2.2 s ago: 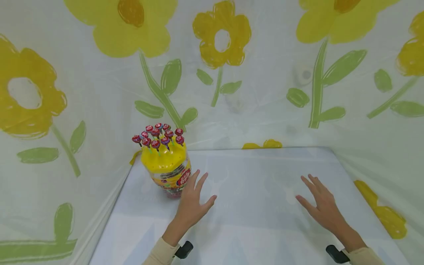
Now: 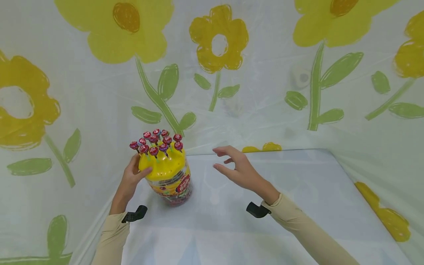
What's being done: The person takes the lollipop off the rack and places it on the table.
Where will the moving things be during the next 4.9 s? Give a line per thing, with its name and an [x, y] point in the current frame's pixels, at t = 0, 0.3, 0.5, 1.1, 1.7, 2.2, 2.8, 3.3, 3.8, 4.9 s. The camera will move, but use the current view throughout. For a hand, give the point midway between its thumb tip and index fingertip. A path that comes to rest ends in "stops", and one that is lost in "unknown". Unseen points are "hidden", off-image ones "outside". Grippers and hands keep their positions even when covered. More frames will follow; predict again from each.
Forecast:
red lollipop with yellow stick: [178, 146] [178, 146] [178, 146] [177, 146] [187, 143] [197, 147] [204, 157] [211, 166] [212, 173] [214, 175]
right hand: [212, 159] [196, 153] [188, 149] [176, 146] [186, 143] [196, 148] [203, 158] [210, 166] [212, 173] [214, 157]

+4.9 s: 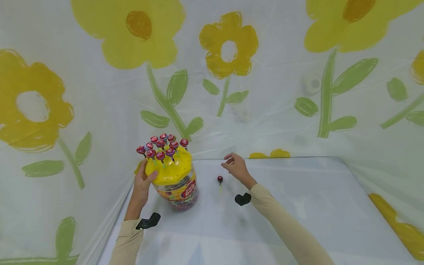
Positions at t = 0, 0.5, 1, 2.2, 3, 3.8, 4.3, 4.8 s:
red lollipop with yellow stick: [184, 144] [184, 144] [184, 144] [184, 144] [184, 138] [207, 142] [217, 149] [223, 158]
right hand: [221, 162] [216, 155] [199, 151] [183, 144] [183, 138] [206, 143] [216, 150] [221, 159]

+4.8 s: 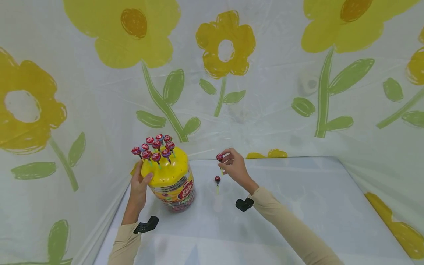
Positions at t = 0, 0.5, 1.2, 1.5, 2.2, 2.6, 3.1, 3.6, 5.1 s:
red lollipop with yellow stick: [220, 158] [225, 167] [228, 176] [229, 180] [225, 182] [225, 182] [225, 182] [225, 182] hidden
right hand: [218, 159] [223, 167] [226, 177] [228, 181] [230, 179] [232, 174] [229, 162] [218, 155] [172, 151]

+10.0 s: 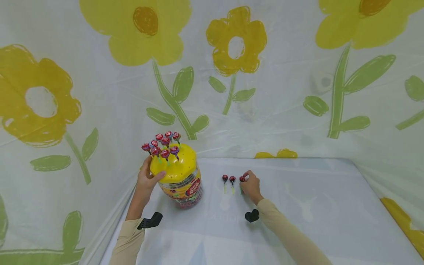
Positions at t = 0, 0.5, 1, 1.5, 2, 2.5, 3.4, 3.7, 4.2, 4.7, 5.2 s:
red and green wrapped lollipop: [176, 137] [176, 137] [176, 137] [176, 137] [176, 137] [176, 137] [176, 137] [176, 136] [176, 131] [186, 129] [202, 132]
right hand: [241, 181] [244, 179] [244, 170] [238, 159] [227, 151] [213, 147] [179, 140] [176, 139] [175, 133] [185, 131] [201, 134]

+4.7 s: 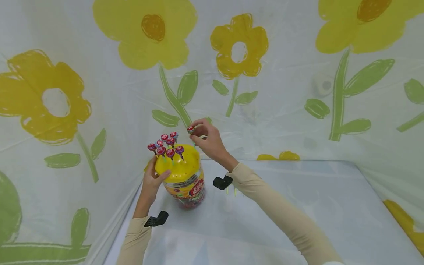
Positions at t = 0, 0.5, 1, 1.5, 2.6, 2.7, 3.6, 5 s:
red and green wrapped lollipop: [191, 130] [206, 132] [224, 134] [236, 144] [252, 164] [254, 166] [257, 180] [256, 183]
right hand: [189, 132] [205, 134] [222, 137] [234, 145] [251, 164] [251, 166] [256, 181] [244, 163]

